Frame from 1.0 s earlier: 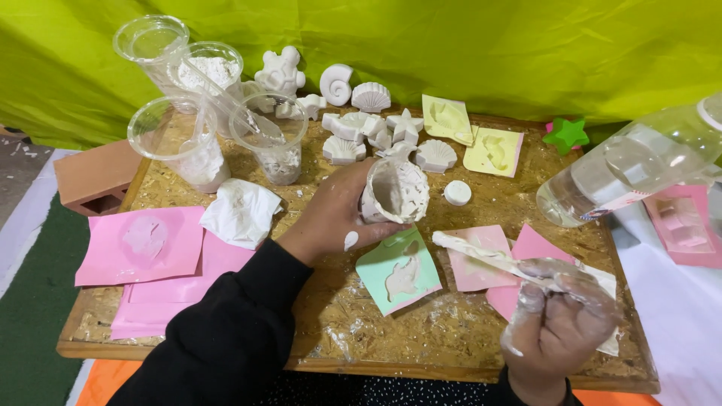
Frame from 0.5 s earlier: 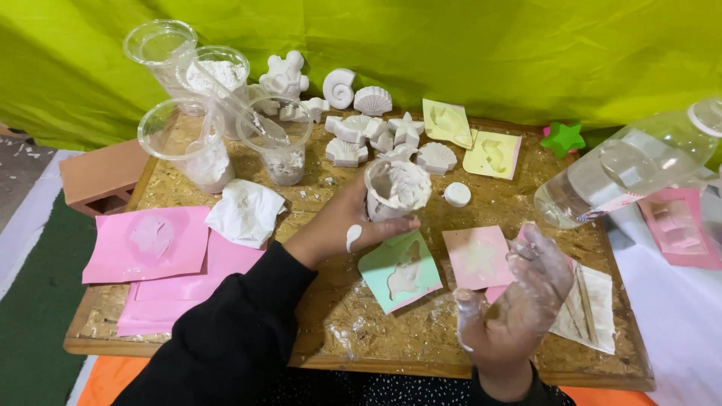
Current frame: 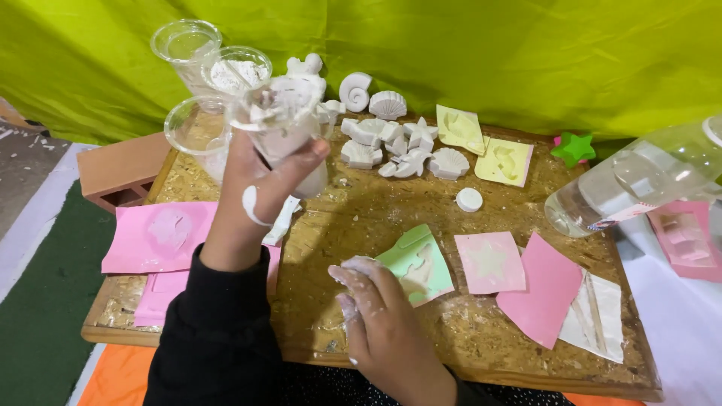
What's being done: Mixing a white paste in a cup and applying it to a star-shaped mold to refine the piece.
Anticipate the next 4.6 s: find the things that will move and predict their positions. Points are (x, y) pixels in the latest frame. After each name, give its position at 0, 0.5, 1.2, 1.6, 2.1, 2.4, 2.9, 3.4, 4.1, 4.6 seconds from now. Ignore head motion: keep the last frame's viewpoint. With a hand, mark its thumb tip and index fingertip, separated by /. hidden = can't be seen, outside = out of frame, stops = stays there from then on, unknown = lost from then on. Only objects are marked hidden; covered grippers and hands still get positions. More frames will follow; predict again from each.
small plastic cup of white paste: (282, 120) (264, 115) (261, 114) (256, 114) (262, 115) (222, 110) (325, 196) (307, 195) (391, 245) (404, 273)
crumpled white tissue: (282, 220) (281, 199) (306, 195) (260, 190) (315, 191) (294, 215) (269, 268) stops
left hand: (324, 148)/(312, 120) (309, 150)/(268, 92) (268, 108)/(210, 99) (239, 105)/(198, 96) (274, 127)/(223, 93) (277, 120)/(216, 79) (328, 242)/(333, 161) (319, 231)/(307, 169) (376, 260)/(393, 211) (413, 259)/(416, 233)
right hand: (350, 306)/(335, 267) (274, 266)/(265, 225) (346, 197)/(341, 195) (300, 216)/(305, 217) (372, 196)/(363, 182) (319, 227)/(318, 221) (455, 268)/(457, 248) (453, 289)/(461, 266) (412, 302)/(400, 279) (435, 290)/(447, 288)

